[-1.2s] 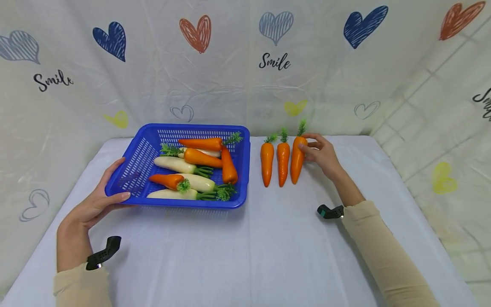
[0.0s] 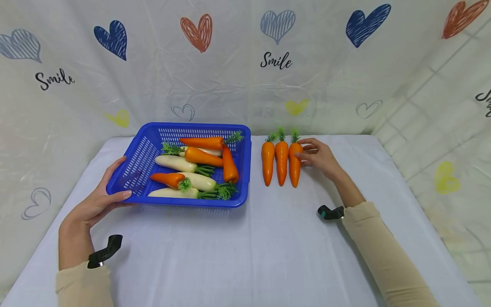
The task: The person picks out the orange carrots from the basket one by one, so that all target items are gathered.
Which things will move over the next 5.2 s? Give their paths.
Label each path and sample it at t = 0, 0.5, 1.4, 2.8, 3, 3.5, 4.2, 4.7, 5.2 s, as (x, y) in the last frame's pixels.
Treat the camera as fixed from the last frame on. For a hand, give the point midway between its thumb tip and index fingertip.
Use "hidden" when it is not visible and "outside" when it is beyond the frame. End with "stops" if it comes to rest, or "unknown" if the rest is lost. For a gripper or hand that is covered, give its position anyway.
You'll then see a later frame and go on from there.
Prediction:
orange toy carrot: (229, 166) (229, 166) (229, 166) (229, 166) (229, 166) (229, 166) (229, 166) (231, 176) (232, 178)
right hand: (304, 149) (305, 148) (289, 144) (245, 150) (241, 152) (235, 157) (234, 165) (232, 171) (235, 177)

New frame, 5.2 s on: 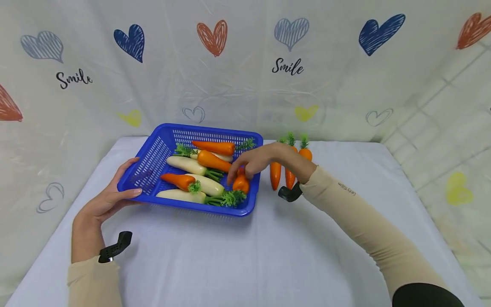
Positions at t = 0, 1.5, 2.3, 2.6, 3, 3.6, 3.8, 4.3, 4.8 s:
orange toy carrot: (241, 181) (246, 154) (269, 134) (277, 132) (287, 134) (298, 137) (303, 139) (310, 147) (318, 153)
right hand: (244, 179) (253, 155) (278, 123) (290, 117) (301, 117) (313, 122) (317, 123) (323, 130) (329, 136)

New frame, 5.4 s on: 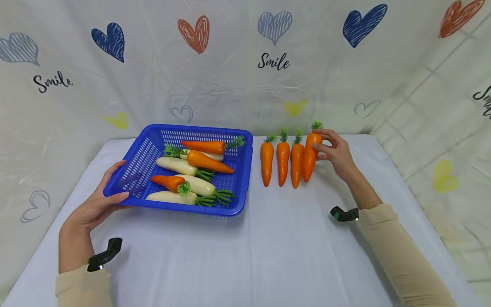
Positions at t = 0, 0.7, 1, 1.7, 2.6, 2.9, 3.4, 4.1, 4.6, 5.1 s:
orange toy carrot: (311, 154) (308, 163) stops
right hand: (320, 138) (315, 147) (313, 149) (315, 147) (298, 130) (285, 129) (266, 131) (246, 138) (231, 142) (220, 146)

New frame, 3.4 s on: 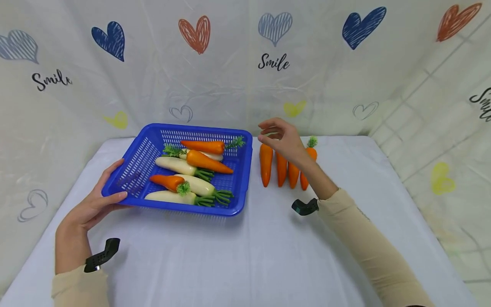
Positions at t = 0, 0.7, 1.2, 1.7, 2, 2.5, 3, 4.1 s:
right hand: (266, 132) (246, 138) (231, 142) (220, 146) (215, 149) (209, 152) (205, 163) (201, 163)

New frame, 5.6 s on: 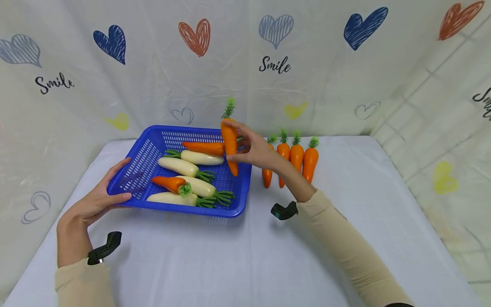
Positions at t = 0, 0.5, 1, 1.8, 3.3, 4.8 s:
orange toy carrot: (230, 143) (242, 141) (256, 139) (278, 142) (312, 150) (324, 163)
right hand: (231, 140) (244, 136) (259, 133) (281, 137) (315, 143) (329, 155)

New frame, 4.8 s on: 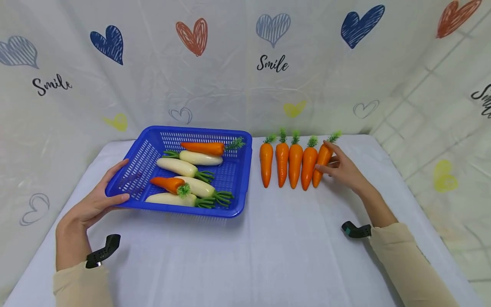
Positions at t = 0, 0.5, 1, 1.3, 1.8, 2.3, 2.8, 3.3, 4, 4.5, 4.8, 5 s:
right hand: (327, 154) (325, 155) (326, 154) (327, 149) (308, 143) (290, 137) (272, 138) (253, 140) (238, 138) (229, 140) (224, 142) (220, 145)

